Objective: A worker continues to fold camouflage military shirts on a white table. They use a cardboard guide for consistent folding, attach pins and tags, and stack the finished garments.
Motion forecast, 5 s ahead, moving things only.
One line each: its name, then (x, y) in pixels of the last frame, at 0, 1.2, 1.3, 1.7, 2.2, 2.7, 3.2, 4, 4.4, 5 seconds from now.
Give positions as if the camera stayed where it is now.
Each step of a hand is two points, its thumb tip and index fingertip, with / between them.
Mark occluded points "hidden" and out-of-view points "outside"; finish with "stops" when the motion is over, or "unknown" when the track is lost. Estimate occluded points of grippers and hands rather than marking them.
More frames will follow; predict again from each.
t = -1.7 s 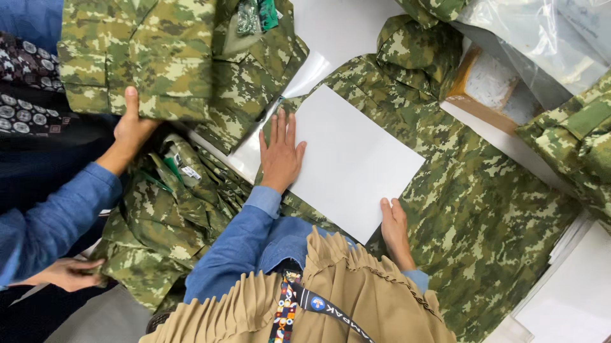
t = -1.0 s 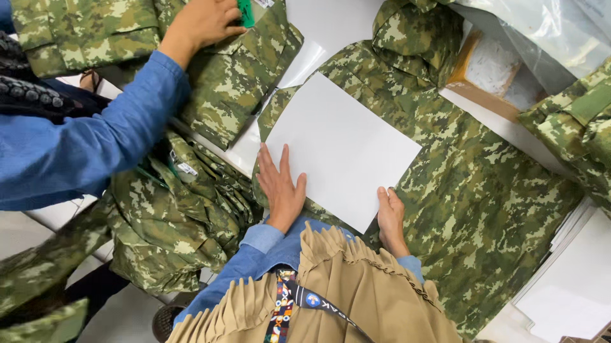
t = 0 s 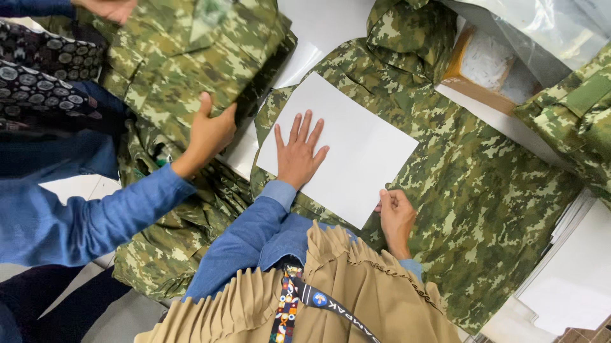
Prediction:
green camouflage shirt: (430, 173) (419, 158) (423, 169) (415, 183) (400, 195) (398, 201) (402, 206) (399, 199) stops
left hand: (328, 151)/(323, 125) (329, 148)/(323, 123) (331, 150)/(325, 124) (329, 148)/(322, 123) (317, 138)/(320, 136) (315, 141)/(311, 150) (372, 163)/(379, 139) (376, 158)/(404, 140) (369, 160)/(369, 159) (382, 162)/(371, 161)
right hand: (385, 196)/(383, 202) (412, 130)/(398, 125) (371, 198)/(363, 197) (334, 163)/(363, 136) (335, 209)/(334, 207) (328, 127)/(324, 107) (326, 198)/(329, 182) (576, 238)/(584, 234) (492, 233)/(507, 217) (416, 173)/(437, 149)

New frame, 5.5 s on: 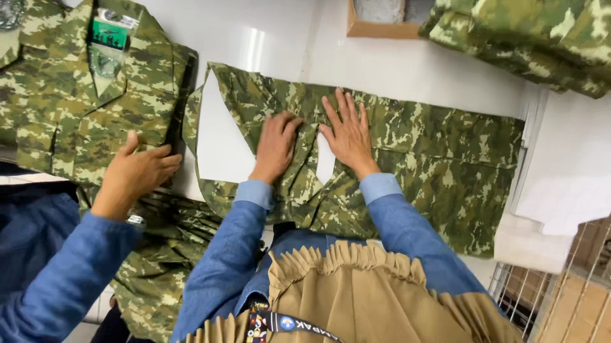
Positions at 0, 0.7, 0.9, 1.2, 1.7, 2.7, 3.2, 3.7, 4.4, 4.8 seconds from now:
green camouflage shirt: (351, 164) (346, 166) (349, 158) (351, 159) (349, 160) (351, 159) (347, 162) (336, 149) (340, 150) (345, 147)
left hand: (295, 133)/(299, 118) (285, 154)/(283, 126) (287, 155)/(285, 126) (287, 155)/(285, 126) (285, 155)/(285, 126) (266, 147)/(263, 150) (259, 153)/(256, 155) (259, 152)/(256, 158) (255, 152)/(253, 152) (248, 151)/(244, 126)
right hand: (319, 125)/(322, 98) (441, 247)/(454, 245) (418, 272)/(404, 267) (359, 228)/(382, 202) (417, 271)/(418, 263) (470, 156)/(473, 165) (406, 125)/(422, 103) (249, 92)/(230, 78) (255, 146)/(247, 121) (264, 157)/(258, 133)

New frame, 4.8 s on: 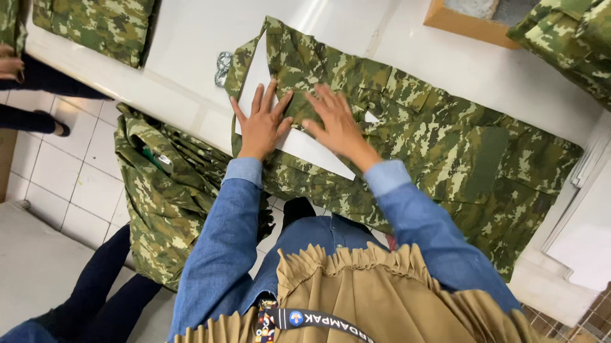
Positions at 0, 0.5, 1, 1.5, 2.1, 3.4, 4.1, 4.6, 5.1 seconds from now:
green camouflage shirt: (387, 141) (385, 155) (376, 141) (369, 135) (374, 140) (383, 143) (387, 146) (387, 146) (373, 134)
left hand: (288, 123)/(290, 97) (284, 121)/(288, 98) (273, 128)/(272, 117) (268, 114)/(273, 100) (256, 124)/(262, 111) (333, 147)/(332, 146) (329, 144)/(332, 145) (336, 145)/(331, 122) (335, 151)/(321, 120)
right hand: (303, 132)/(303, 107) (285, 212)/(296, 219) (365, 111)/(345, 107) (398, 97)/(366, 109) (320, 149)/(341, 162) (516, 196)/(527, 200) (480, 180)/(505, 168) (480, 194)/(516, 180) (453, 37)/(447, 38)

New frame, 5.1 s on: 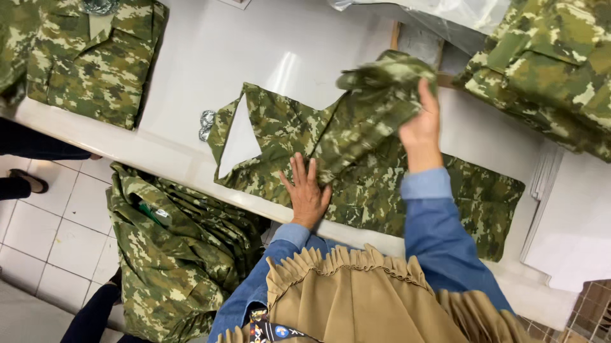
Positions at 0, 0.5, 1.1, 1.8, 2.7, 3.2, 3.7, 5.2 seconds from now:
green camouflage shirt: (361, 171) (351, 167) (349, 161) (349, 159) (351, 163) (353, 163) (360, 172) (359, 181)
left hand: (328, 189)/(314, 164) (336, 189)/(320, 151) (260, 148)/(256, 153) (228, 164)/(226, 161) (254, 135)/(252, 139) (260, 136)/(256, 145) (259, 144)/(254, 146) (258, 144)/(255, 147)
right hand: (418, 92)/(413, 90) (407, 137)/(444, 128) (346, 111)/(346, 109) (259, 140)/(267, 139) (261, 135)/(263, 136) (262, 135)/(264, 136) (367, 134)/(377, 118) (468, 106)/(485, 92)

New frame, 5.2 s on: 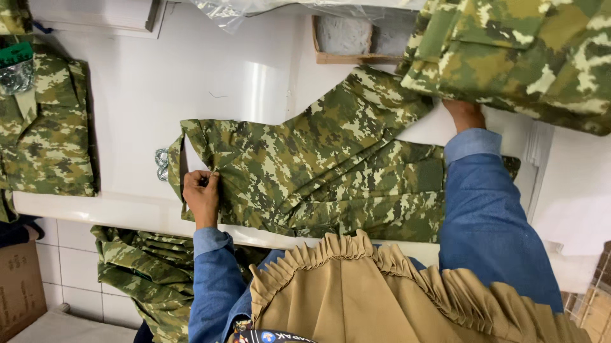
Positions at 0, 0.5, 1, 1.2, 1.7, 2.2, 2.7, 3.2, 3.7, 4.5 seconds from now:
green camouflage shirt: (339, 176) (343, 173) (339, 173) (336, 171) (316, 168) (291, 181) (286, 179) (292, 175) (329, 169) (343, 179)
small clear plastic clip: hidden hidden hidden (458, 97) (294, 155) (202, 172) (206, 173) (209, 172) (223, 165) (223, 165)
left hand: (214, 178)/(212, 182) (213, 177)/(210, 181) (216, 174)/(214, 179) (217, 174)/(214, 178) (226, 173)/(220, 173) (225, 177)/(219, 174) (221, 178)/(213, 173) (221, 179)/(214, 174) (290, 197)/(283, 173) (305, 206)/(289, 181)
right hand: (435, 71)/(452, 50) (493, 48)/(473, 33) (463, 98)/(467, 101) (439, 96)/(455, 96) (298, 158)/(295, 145) (214, 178)/(218, 177) (209, 170)/(209, 173) (226, 174)/(219, 173) (392, 100)/(431, 74) (443, 227)/(478, 222)

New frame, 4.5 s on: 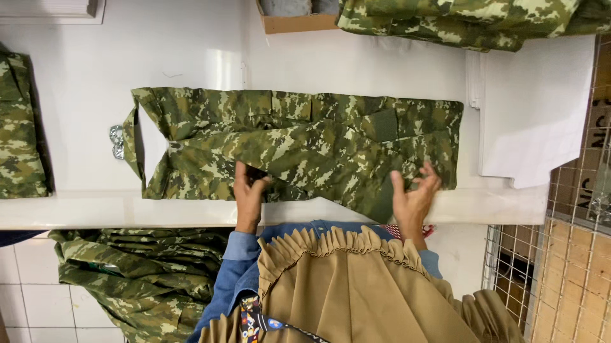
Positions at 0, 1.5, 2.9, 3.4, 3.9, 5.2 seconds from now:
green camouflage shirt: (301, 146) (303, 138) (305, 136) (304, 145) (304, 145) (215, 143)
left hand: (268, 180)/(250, 158) (356, 210)/(349, 194) (331, 184)/(337, 190) (294, 178)/(287, 153) (314, 179)/(315, 151) (250, 168)/(243, 149)
right hand: (399, 179)/(428, 169) (342, 120)/(337, 119) (358, 122)/(358, 119) (313, 160)/(312, 132) (407, 142)/(439, 122) (150, 166)/(144, 152)

